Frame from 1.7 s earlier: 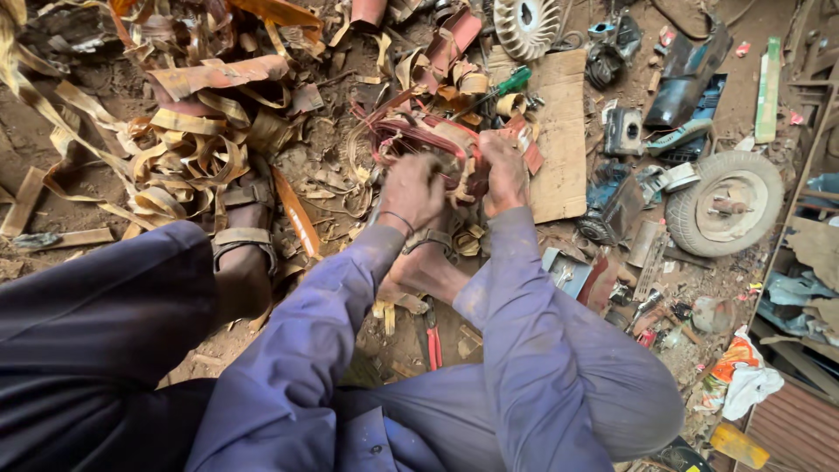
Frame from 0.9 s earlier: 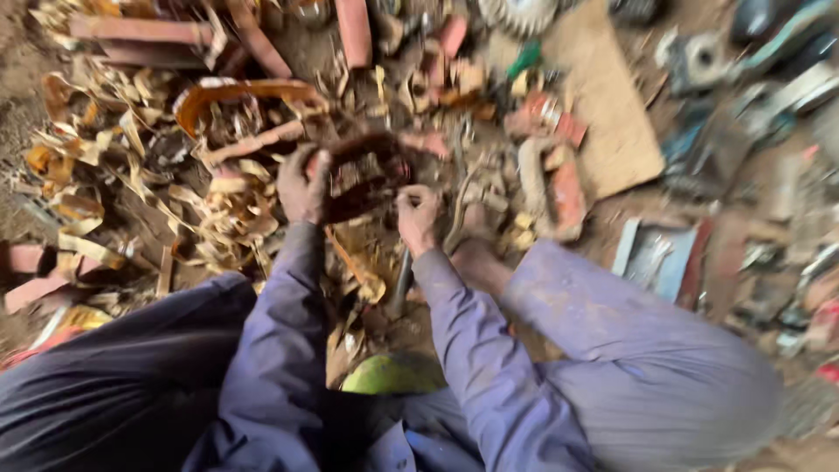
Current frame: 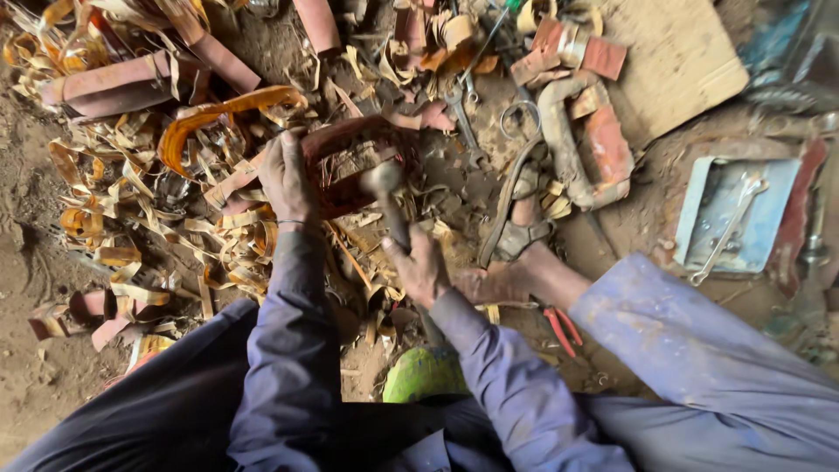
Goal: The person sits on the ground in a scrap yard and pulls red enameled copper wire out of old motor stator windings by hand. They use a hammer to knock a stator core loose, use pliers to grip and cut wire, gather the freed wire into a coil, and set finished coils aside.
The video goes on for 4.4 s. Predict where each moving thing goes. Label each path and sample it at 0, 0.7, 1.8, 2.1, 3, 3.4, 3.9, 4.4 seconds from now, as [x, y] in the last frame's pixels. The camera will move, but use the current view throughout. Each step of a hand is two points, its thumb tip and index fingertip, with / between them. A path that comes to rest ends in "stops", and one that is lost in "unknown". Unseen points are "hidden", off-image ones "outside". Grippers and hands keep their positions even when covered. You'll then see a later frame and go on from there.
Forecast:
oval copper wire winding: [354, 164] [359, 168] [372, 170] [375, 168] [427, 168] [448, 159] [454, 153] [452, 148]
hammer with metal handle: [399, 233] [460, 169] [473, 197] [393, 199] [414, 249] stops
left hand: [284, 131]/[303, 122] [283, 131]/[292, 128] [314, 128]/[309, 131] [322, 124]/[308, 132] [380, 136]/[386, 120] [433, 187]/[426, 148] [446, 188]/[436, 154] [454, 182]/[440, 159]
right hand: [386, 239]/[394, 244] [447, 179]/[435, 210] [447, 190]/[450, 199] [386, 214]/[395, 203] [446, 136]/[446, 120] [447, 142]/[468, 104] [435, 166]/[457, 121] [439, 154]/[496, 111]

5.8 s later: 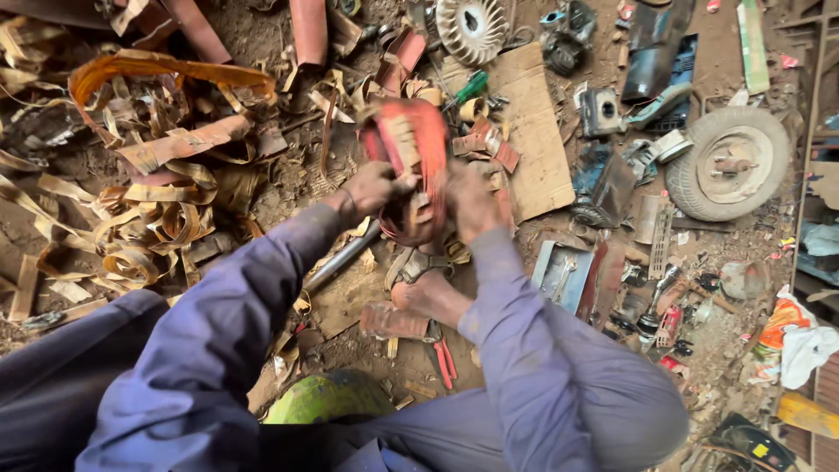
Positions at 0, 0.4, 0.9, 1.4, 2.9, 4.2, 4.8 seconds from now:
oval copper wire winding: [406, 170] [430, 200] [428, 263] [379, 213] [368, 188] [305, 186] [319, 189]
hammer with metal handle: [349, 253] [349, 253] hidden hidden hidden [358, 243] [388, 238]
left hand: [423, 180]/[417, 184] [430, 207]/[435, 212] [438, 286]/[423, 247] [392, 220]/[375, 204] [380, 203]/[334, 175] [254, 119]/[263, 103] [274, 123]/[286, 118]
right hand: [444, 171]/[445, 153] [447, 200]/[450, 190] [459, 233]/[443, 225] [375, 183]/[401, 180] [373, 192]/[395, 173] [367, 217]/[380, 238] [374, 244]/[383, 239]

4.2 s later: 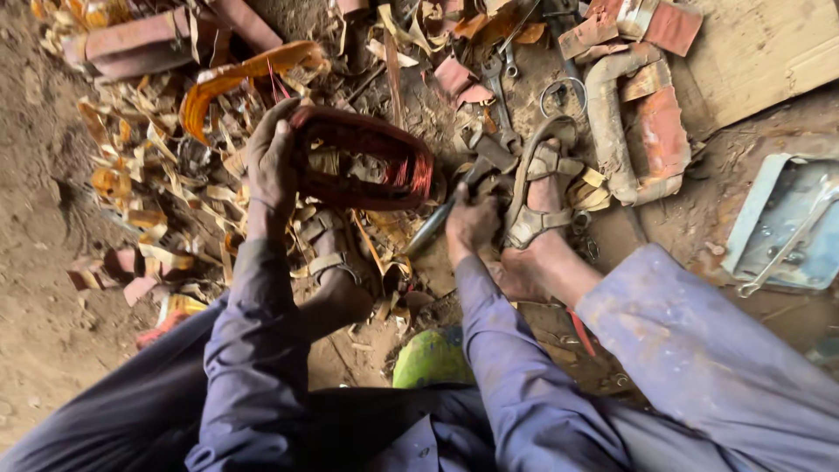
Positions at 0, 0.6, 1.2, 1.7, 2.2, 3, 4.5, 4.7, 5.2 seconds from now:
oval copper wire winding: [361, 160] [375, 160] [373, 156] [379, 155] [375, 158] [392, 158] [404, 183] [408, 182] [435, 201]
hammer with metal handle: [455, 199] [477, 193] [450, 204] [470, 190] [494, 196] [395, 220] hidden [460, 275] [460, 275]
left hand: [284, 107]/[298, 83] [302, 106]/[324, 91] [290, 105]/[319, 87] [310, 98]/[324, 79] [317, 106]/[306, 78] [345, 115]/[319, 86] [492, 223]/[467, 168] [424, 201]/[410, 183] [431, 210]/[414, 201]
right hand: [460, 169]/[485, 189] [461, 203]/[474, 195] [431, 205]/[465, 179] [431, 197]/[449, 183] [461, 192]/[472, 179] [407, 240]/[396, 199] [459, 169]/[455, 141] [453, 192]/[457, 151] [433, 184]/[445, 158]

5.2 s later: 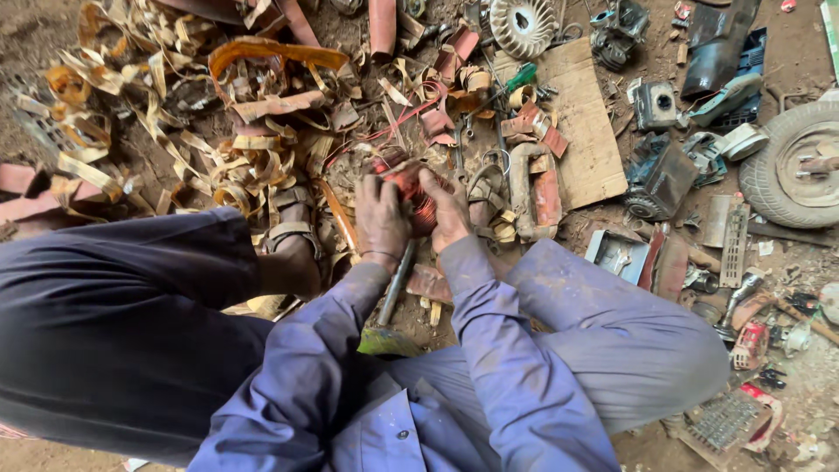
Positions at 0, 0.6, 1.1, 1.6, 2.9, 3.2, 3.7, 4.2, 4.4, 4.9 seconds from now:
oval copper wire winding: [410, 194] [425, 201] [419, 198] [434, 204] [442, 212] [439, 203] [446, 198] [437, 203] [436, 202] [449, 193]
bundle of loose red copper wire loops: hidden hidden hidden hidden hidden hidden [387, 182] [328, 115] [366, 129] [401, 169]
left hand: [403, 203]/[394, 191] [402, 185]/[396, 182] [400, 177]/[399, 166] [429, 207]/[433, 176] [389, 161]/[390, 163] [399, 188]/[388, 182] [443, 213]/[419, 180] [316, 107]/[317, 104] [344, 115]/[347, 119] [441, 214]/[424, 177]
right hand: [420, 174]/[424, 166] [422, 196]/[447, 166] [424, 195]/[443, 164] [425, 212]/[469, 172] [460, 241]/[494, 189] [453, 228]/[488, 177] [445, 221]/[476, 171] [458, 227]/[486, 176] [461, 228]/[487, 178] [449, 220]/[481, 171]

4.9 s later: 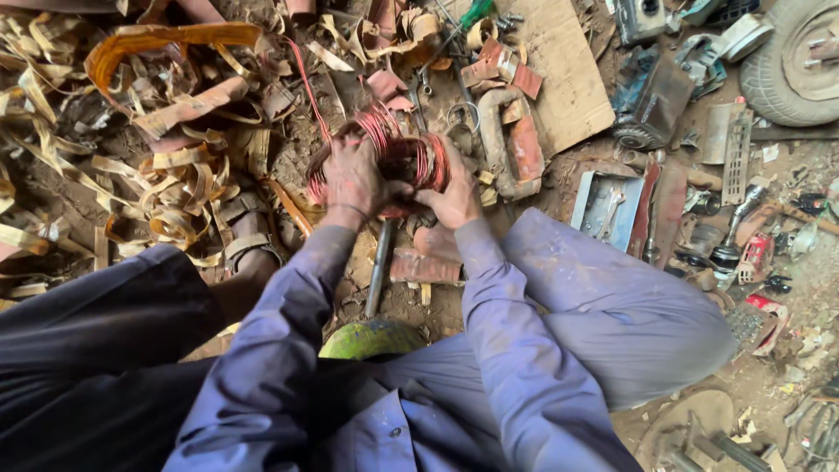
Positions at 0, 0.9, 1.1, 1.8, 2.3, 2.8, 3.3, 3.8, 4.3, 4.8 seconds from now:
oval copper wire winding: [412, 167] [404, 178] [404, 173] [422, 169] [430, 169] [407, 175] [424, 165] [397, 168] [413, 164] [402, 171]
bundle of loose red copper wire loops: [351, 151] [325, 116] [297, 116] [364, 174] [371, 168] [348, 119] [362, 148] [320, 125] [341, 156] [278, 114]
left hand: [407, 192]/[380, 154] [341, 123]/[335, 123] [328, 124]/[316, 138] [416, 191]/[414, 183] [412, 199]/[410, 186] [369, 151]/[368, 150] [402, 168]/[394, 166] [341, 161]/[339, 158] [372, 191]/[377, 192] [337, 153]/[335, 146]
right hand: [418, 196]/[444, 135] [437, 202]/[459, 139] [439, 200]/[459, 136] [427, 200]/[448, 134] [432, 204]/[447, 136] [437, 201]/[456, 135] [423, 193]/[445, 130] [429, 191]/[446, 129] stops

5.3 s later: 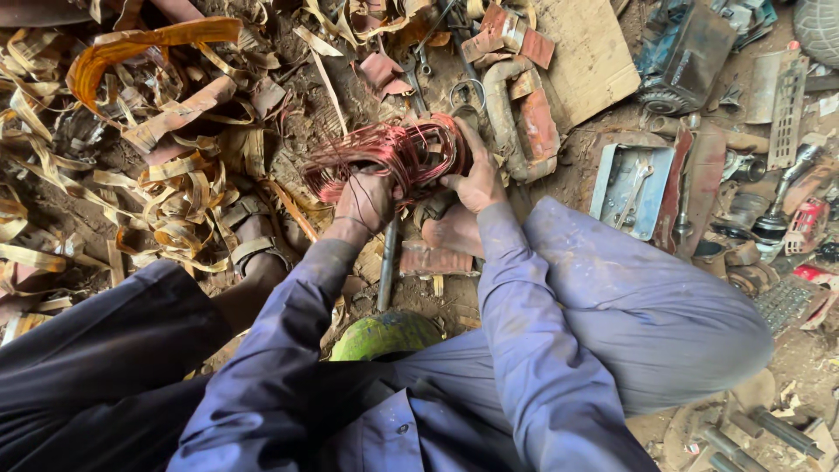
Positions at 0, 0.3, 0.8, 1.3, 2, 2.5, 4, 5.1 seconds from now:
oval copper wire winding: [426, 157] [427, 154] [428, 152] [421, 112] [410, 103] [410, 103] [402, 105] [427, 129]
bundle of loose red copper wire loops: [357, 160] [359, 154] [360, 158] [356, 108] [370, 107] [335, 83] [361, 139] [363, 138]
left hand: [394, 186]/[389, 186] [396, 190]/[388, 187] [401, 207]/[394, 190] [408, 121]/[399, 104] [418, 113]/[415, 111] [373, 135]/[360, 121] [400, 164]/[394, 167] [397, 175]/[398, 156]
right hand: [437, 181]/[457, 114] [436, 183]/[456, 111] [421, 174]/[452, 102] [439, 118]/[443, 56] [437, 151]/[430, 116] [459, 105]/[457, 98] [428, 106]/[425, 104] [443, 123]/[433, 108]

